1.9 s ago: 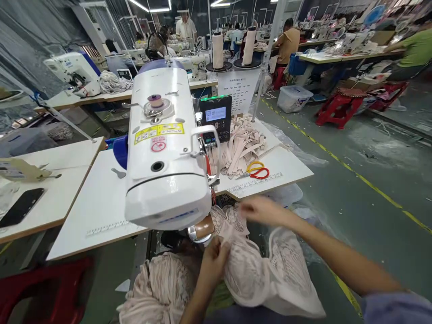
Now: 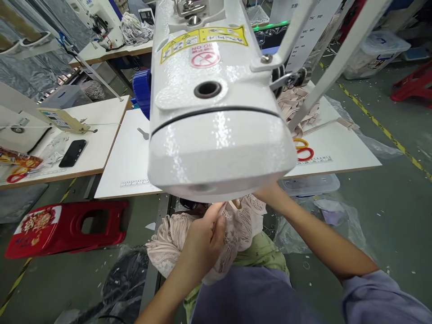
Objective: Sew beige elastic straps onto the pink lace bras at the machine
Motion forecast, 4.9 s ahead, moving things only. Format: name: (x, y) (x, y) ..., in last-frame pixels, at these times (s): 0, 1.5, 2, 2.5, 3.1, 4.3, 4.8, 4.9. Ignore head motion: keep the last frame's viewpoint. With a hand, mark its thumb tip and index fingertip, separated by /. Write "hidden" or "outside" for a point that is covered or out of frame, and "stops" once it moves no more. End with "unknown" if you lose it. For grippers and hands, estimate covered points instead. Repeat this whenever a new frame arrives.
pink lace bra: (236, 229) (221, 267) (219, 266) (241, 224) (241, 223) (249, 221) (251, 230) (252, 229)
beige elastic strap: (236, 203) hidden hidden hidden (233, 192) hidden hidden hidden
left hand: (222, 216)/(225, 198) (221, 209)/(228, 200) (220, 211)/(225, 200) (222, 211)/(228, 205) (219, 215)/(224, 209) (238, 221)/(237, 202) (238, 218)/(239, 197) (238, 218)/(239, 198)

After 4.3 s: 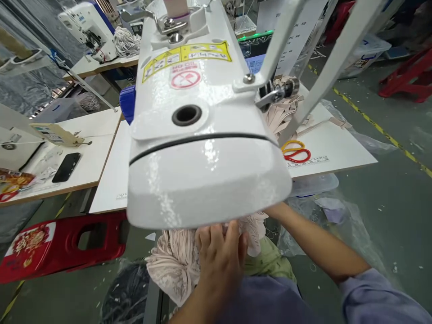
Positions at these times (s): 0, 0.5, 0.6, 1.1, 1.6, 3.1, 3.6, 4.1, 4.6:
pink lace bra: (250, 231) (253, 241) (254, 240) (239, 230) (236, 231) (307, 287) (245, 237) (233, 239) (237, 261)
beige elastic strap: hidden hidden hidden hidden (224, 197) (266, 218) (311, 205) (248, 229) (239, 244)
left hand: (239, 232)/(236, 211) (239, 228)/(239, 207) (238, 228)/(239, 207) (207, 216)/(202, 204) (208, 210)/(201, 211) (290, 270)/(290, 268) (205, 231)/(202, 231) (212, 226)/(215, 225) (233, 247)/(241, 241)

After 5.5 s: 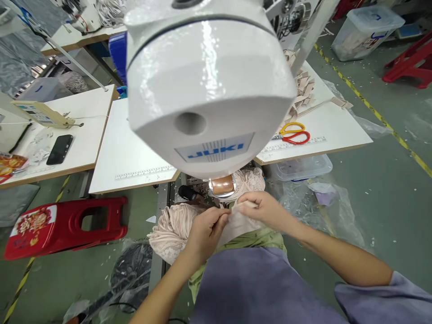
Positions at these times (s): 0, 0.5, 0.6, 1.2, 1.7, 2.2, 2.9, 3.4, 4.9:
pink lace bra: (238, 225) (230, 241) (229, 241) (231, 240) (234, 233) (239, 229) (239, 229) (239, 208) (245, 202)
beige elastic strap: (240, 205) (224, 217) (224, 217) (225, 218) (228, 213) (243, 204) (242, 207) (229, 183) hidden
left hand: (225, 216)/(232, 218) (220, 221)/(226, 222) (219, 222)/(226, 223) (223, 211)/(226, 212) (221, 211)/(227, 213) (228, 214)/(233, 214) (229, 208)/(231, 217) (209, 201)/(223, 190) (217, 194)/(224, 184)
right hand: (236, 206)/(238, 210) (232, 228)/(232, 235) (231, 227)/(231, 234) (229, 222)/(224, 229) (234, 212)/(228, 216) (236, 207)/(235, 214) (236, 212)/(235, 217) (230, 182)/(245, 185) (234, 176)/(220, 170)

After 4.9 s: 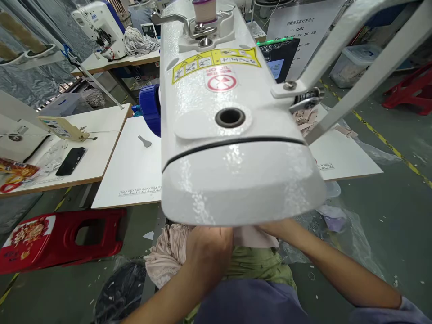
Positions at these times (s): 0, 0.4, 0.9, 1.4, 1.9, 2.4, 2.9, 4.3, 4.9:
pink lace bra: (253, 237) (259, 242) (266, 241) (251, 236) (261, 292) (186, 304) (239, 258) (240, 262) (225, 266)
beige elastic strap: hidden hidden hidden hidden (260, 227) (183, 244) (214, 241) (219, 255) (218, 244)
red and yellow scissors: (303, 165) (303, 165) (303, 165) (303, 165) (303, 165) (303, 165) (303, 165) (308, 200) (238, 260)
left hand: (224, 225)/(231, 214) (223, 225)/(231, 213) (219, 225)/(227, 216) (216, 227)/(219, 219) (241, 260)/(239, 266) (178, 264)/(176, 280) (208, 235)/(211, 236) (215, 236)/(221, 240) (217, 241)/(222, 246)
right hand: (241, 205)/(227, 197) (237, 198)/(223, 198) (236, 198)/(225, 194) (235, 202)/(225, 193) (253, 272)/(260, 282) (185, 260)/(176, 247) (214, 247)/(212, 249) (307, 198)/(307, 193) (246, 259)/(239, 244)

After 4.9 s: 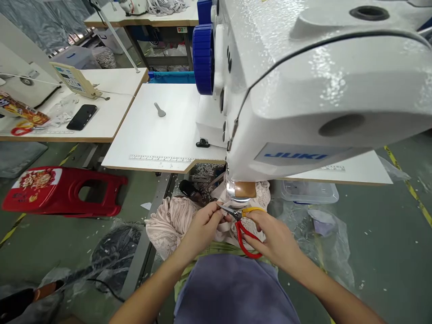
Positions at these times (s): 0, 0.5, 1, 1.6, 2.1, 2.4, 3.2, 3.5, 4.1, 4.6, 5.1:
pink lace bra: (229, 232) (229, 230) (226, 229) (249, 230) (255, 239) (260, 242) (277, 213) (273, 214) (281, 226) (280, 223) (271, 209)
beige elastic strap: (225, 213) (222, 211) (217, 214) (226, 211) (259, 217) (266, 207) hidden hidden hidden hidden hidden
red and yellow scissors: (246, 227) (248, 233) (245, 230) (304, 162) (313, 162) stops
left hand: (225, 211)/(228, 217) (224, 202)/(222, 215) (219, 200)/(218, 213) (216, 202)/(222, 201) (261, 228)/(251, 234) (254, 209)/(249, 228) (249, 200)/(250, 194) (242, 195)/(241, 187) (238, 195)/(240, 183) (236, 197)/(237, 185) (237, 197)/(237, 192)
right hand: (247, 232)/(243, 219) (250, 239)/(246, 223) (244, 232)/(239, 221) (303, 161)/(300, 156) (270, 226)/(241, 221) (275, 211)/(255, 218) (260, 172)/(262, 175) (251, 167)/(249, 169) unknown

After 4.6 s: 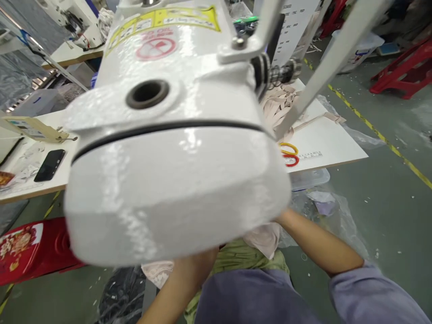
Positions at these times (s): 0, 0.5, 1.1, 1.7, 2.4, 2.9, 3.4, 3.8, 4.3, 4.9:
pink lace bra: (262, 238) (250, 225) (256, 224) (240, 238) (235, 258) (238, 253) (244, 254) (253, 252) (265, 280) (245, 282)
beige elastic strap: hidden hidden hidden hidden (261, 270) (239, 248) (232, 255) (208, 235) hidden hidden
left hand: (213, 221)/(213, 206) (212, 222)/(213, 216) (222, 221)/(224, 217) (202, 225)/(208, 221) (213, 251)/(215, 250) (211, 254)/(212, 253) (216, 253)/(218, 251) (206, 228)/(205, 236) (266, 255)/(249, 263) (238, 245)/(224, 258)
right hand: (220, 179)/(219, 183) (222, 184)/(220, 185) (229, 184)/(228, 186) (240, 193)/(232, 203) (236, 276)/(223, 273) (243, 227)/(250, 209) (257, 232)/(259, 226) (287, 238)/(288, 247) (260, 157)/(261, 162) (273, 126)/(280, 130)

